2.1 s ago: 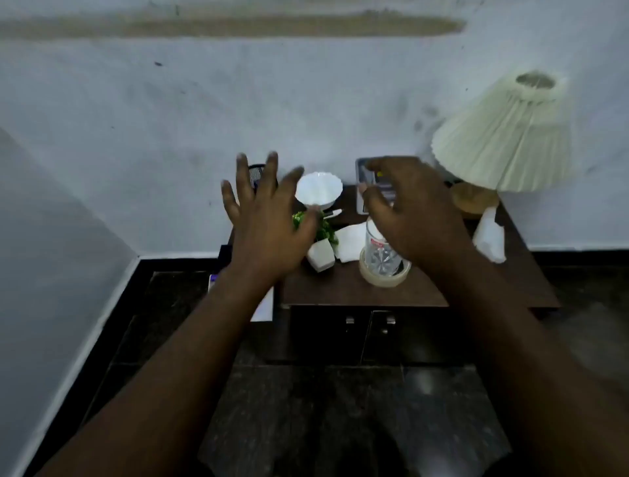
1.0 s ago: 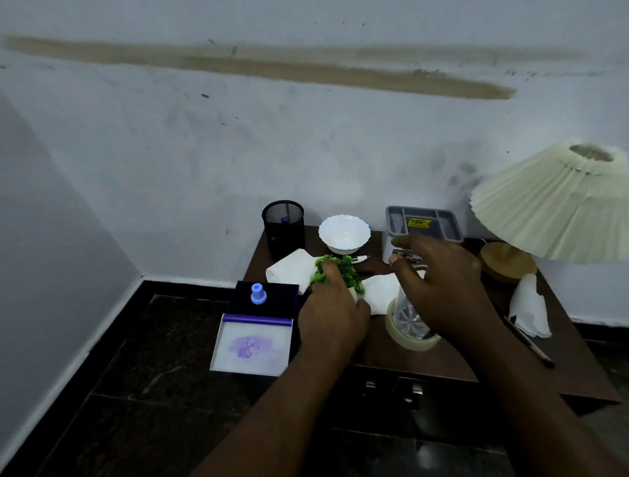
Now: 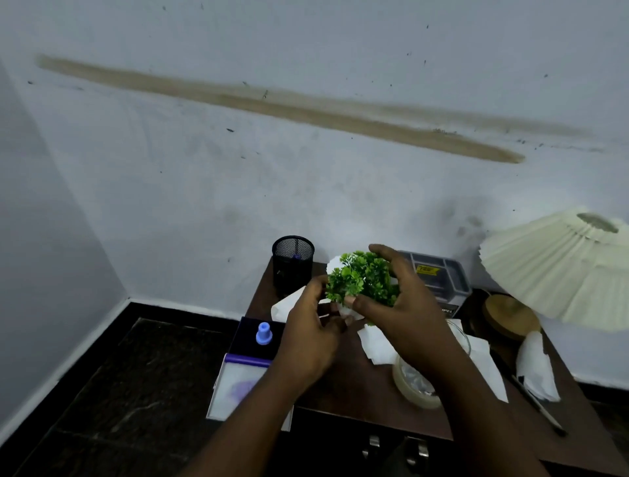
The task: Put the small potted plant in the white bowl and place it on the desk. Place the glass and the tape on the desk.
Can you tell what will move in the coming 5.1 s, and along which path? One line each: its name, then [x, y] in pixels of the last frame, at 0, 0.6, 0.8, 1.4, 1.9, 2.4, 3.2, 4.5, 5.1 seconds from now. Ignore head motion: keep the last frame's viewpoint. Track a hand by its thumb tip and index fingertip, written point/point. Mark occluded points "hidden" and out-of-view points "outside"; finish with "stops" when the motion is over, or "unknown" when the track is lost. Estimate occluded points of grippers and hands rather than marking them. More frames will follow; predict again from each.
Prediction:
small green plant in white pot: [361, 283] [358, 237] [349, 250] [349, 264] [355, 263] stops
clear drinking glass: [421, 377] [421, 377] [421, 377] [421, 377] [421, 377] [434, 356] [375, 355] stops
white and purple ink pad case: [248, 372] [248, 372] [248, 372] [248, 372] [248, 372] [248, 372] [248, 372] [263, 375] [256, 348]
small blue stamp: [263, 333] [263, 333] [263, 333] [263, 333] [263, 333] [263, 333] hidden [252, 322] [218, 309]
left hand: [350, 314]/[346, 279] [319, 299]/[315, 272] [323, 302]/[320, 276] [330, 307]/[326, 283] [379, 350]/[387, 308] [445, 398]/[418, 347] [308, 331]/[333, 304] [259, 323]/[258, 327] [214, 303]/[222, 308]
right hand: [347, 298]/[367, 248] [363, 231]/[377, 220] [356, 246]/[366, 234] [353, 261]/[366, 248] [491, 332]/[492, 317] [416, 377]/[444, 319] [357, 377]/[385, 323] [302, 353]/[303, 379] [289, 348]/[295, 345]

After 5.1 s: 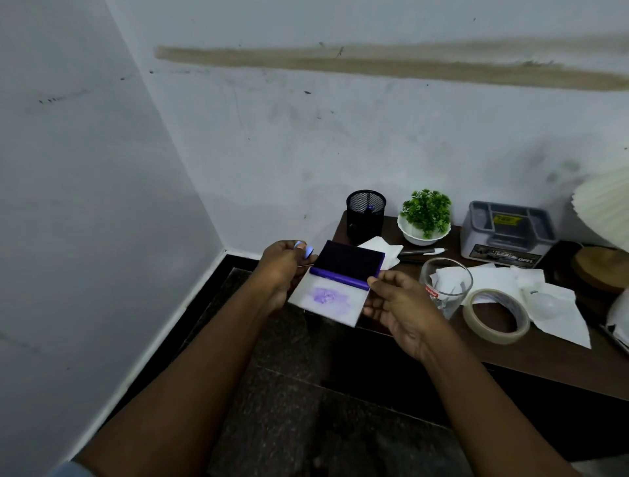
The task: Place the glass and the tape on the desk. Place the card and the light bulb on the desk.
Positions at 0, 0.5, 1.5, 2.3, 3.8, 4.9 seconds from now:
white and purple ink pad case: [337, 282] [334, 255] [373, 262] outside outside outside
small blue stamp: [305, 250] [292, 233] [312, 212] outside outside outside
white light bulb: [544, 306] [544, 306] [544, 306] [544, 306] [544, 306] [581, 283]
left hand: [302, 245]/[308, 249] [288, 232]/[297, 234] [316, 211]/[316, 213] [619, 337]/[620, 332] outside [499, 340]/[511, 336]
right hand: [366, 281]/[371, 279] [361, 280]/[360, 259] [378, 266]/[380, 255] outside outside [538, 319]/[539, 288]

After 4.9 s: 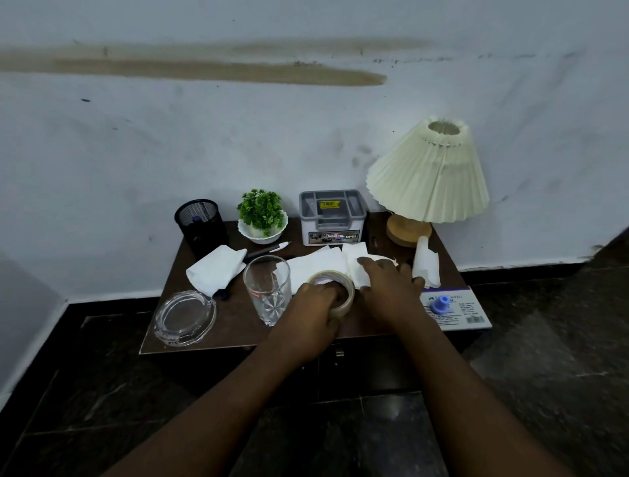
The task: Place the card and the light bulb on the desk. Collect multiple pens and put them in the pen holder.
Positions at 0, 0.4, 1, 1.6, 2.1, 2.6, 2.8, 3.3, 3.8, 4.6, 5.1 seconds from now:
roll of beige tape: [331, 292] [330, 291] [324, 297] [322, 299] [327, 306] stops
white light bulb: [375, 248] [379, 238] [367, 308] [359, 310] stops
clear pen with black cap: [411, 299] [411, 299] [411, 299] [411, 299] [394, 268] [379, 239] [373, 266] [355, 238] [348, 239] [345, 242] [342, 237]
clear pen with black cap: hidden hidden hidden hidden hidden hidden hidden hidden hidden [373, 241] [361, 219]
left hand: [329, 317]/[336, 310] [324, 318]/[333, 312] [319, 317]/[327, 312] [338, 320]/[344, 299] [355, 330]/[364, 294] [353, 288]/[350, 245] [341, 286]/[356, 245] [332, 265]/[339, 256] [331, 260]/[335, 260] [346, 258]/[353, 267] [351, 251]/[357, 253]
right hand: [363, 286]/[361, 258] [394, 236]/[381, 233] [360, 308]/[365, 296] [432, 256]/[423, 256] [396, 296]/[397, 293] [411, 262]/[402, 256] [392, 271]/[381, 267] [370, 299]/[358, 272] [382, 261]/[371, 250] [387, 253]/[389, 257] [364, 220]/[359, 228]

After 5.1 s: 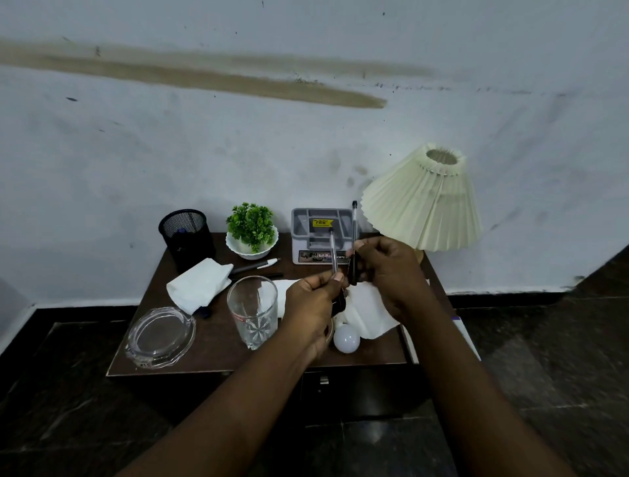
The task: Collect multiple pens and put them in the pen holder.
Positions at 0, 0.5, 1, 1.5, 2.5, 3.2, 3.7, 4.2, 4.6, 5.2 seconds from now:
clear pen with black cap: [334, 264] [338, 263] [328, 271] [336, 274] [279, 232] [148, 234] [128, 267] [110, 297] [129, 286] [139, 270]
clear pen with black cap: [354, 243] [344, 266] [335, 271] [343, 275] [298, 222] [176, 230] [159, 259] [143, 287] [153, 278] [163, 262]
slim black pen: hidden hidden [357, 260] [367, 254] [306, 219] [190, 226] [169, 255] [148, 282] [161, 274] [172, 259]
slim black pen: [267, 275] [267, 275] [267, 275] [267, 275] [267, 275] [267, 275] [267, 275] [267, 275] [264, 275] [207, 229]
left hand: [342, 276]/[348, 278] [346, 278]/[352, 276] [336, 280]/[338, 280] [347, 288]/[349, 286] [304, 247]/[302, 238] [161, 246]/[149, 227] [158, 282]/[169, 271] [164, 278]/[176, 268] [170, 268]/[181, 259] [181, 250]/[188, 239]
right hand: [358, 244]/[352, 252] [348, 269]/[345, 272] [360, 280]/[359, 268] [374, 280]/[371, 281] [316, 259]/[310, 251] [206, 259]/[200, 249] [182, 252]/[183, 231] [278, 261]/[271, 260] [277, 270]/[275, 272] [223, 237]/[223, 249]

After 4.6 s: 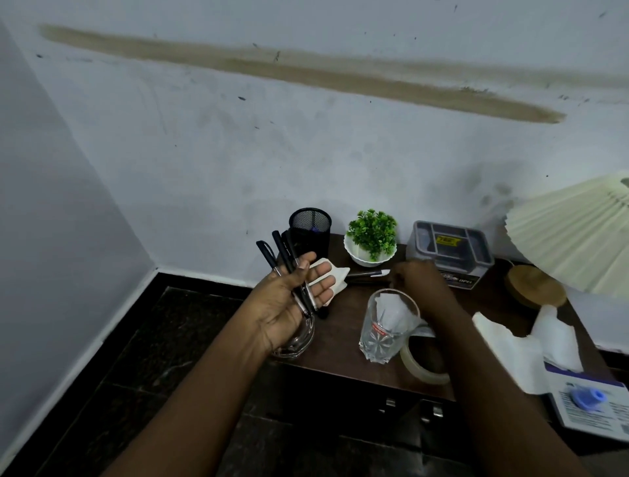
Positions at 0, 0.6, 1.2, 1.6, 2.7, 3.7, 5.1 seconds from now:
clear pen with black cap: [280, 278] [295, 266] [277, 265] [287, 269] [284, 265] [302, 262] [245, 262]
clear pen with black cap: [293, 272] [306, 260] [287, 258] [298, 263] [294, 258] [313, 259] [255, 255]
slim black pen: [300, 270] [313, 258] [295, 256] [307, 261] [303, 256] [321, 257] [264, 253]
slim black pen: [369, 283] [336, 231] [304, 250] [313, 257] [311, 251] [332, 256] [273, 253]
grey pen with white top: [369, 274] [369, 274] [369, 274] [366, 273] [310, 236] [376, 240] [272, 248]
left hand: [309, 266]/[319, 259] [324, 251]/[331, 242] [307, 251]/[311, 242] [313, 256]/[318, 247] [321, 250]/[322, 242] [335, 254]/[346, 246] [278, 253]/[282, 245]
right hand: [395, 284]/[391, 285] [370, 246]/[368, 257] [401, 262]/[384, 261] [386, 291]/[377, 271] [334, 248]/[327, 245] [375, 198]/[376, 182] [331, 257]/[318, 252]

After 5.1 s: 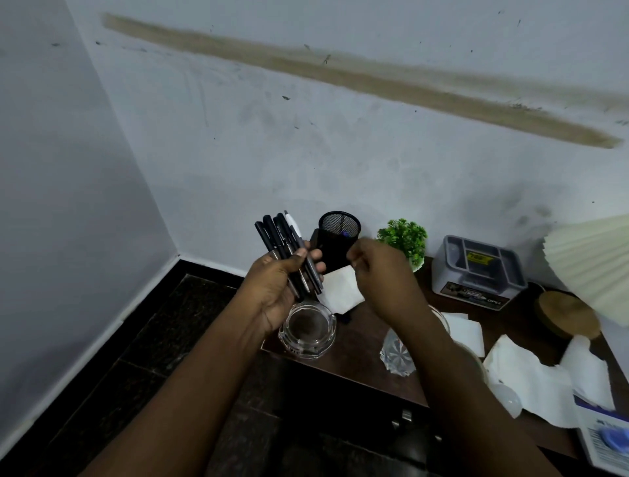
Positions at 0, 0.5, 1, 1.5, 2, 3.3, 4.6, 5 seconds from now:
clear pen with black cap: [276, 260] [253, 261] [259, 261] [255, 261] [250, 259] [315, 272] [334, 202] [339, 191]
clear pen with black cap: [286, 254] [263, 255] [269, 255] [264, 256] [260, 255] [324, 272] [342, 202] [346, 193]
slim black pen: [295, 253] [272, 253] [276, 253] [273, 255] [267, 253] [332, 273] [349, 204] [351, 193]
slim black pen: [300, 253] [276, 253] [281, 253] [277, 255] [272, 252] [338, 272] [354, 204] [354, 194]
grey pen with white top: [304, 248] [282, 248] [286, 249] [282, 251] [277, 249] [345, 271] [357, 206] [354, 201]
dark pen with blue cap: hidden hidden [330, 301] [325, 302] [314, 281] [352, 271] [369, 199] [362, 192]
folded white tissue: [340, 290] [333, 287] [357, 265] [378, 302] stops
left hand: [309, 254]/[314, 247] [284, 254]/[288, 247] [287, 255]/[293, 247] [283, 256]/[288, 248] [278, 255]/[283, 247] [348, 276]/[358, 273] [352, 219]/[350, 231] [353, 228]/[342, 220]
right hand: [361, 263]/[348, 257] [343, 313]/[338, 304] [364, 272]/[375, 277] [345, 292]/[344, 285] [344, 271]/[343, 268] [325, 232]/[327, 235] [344, 171]/[344, 158] [341, 170]/[341, 160]

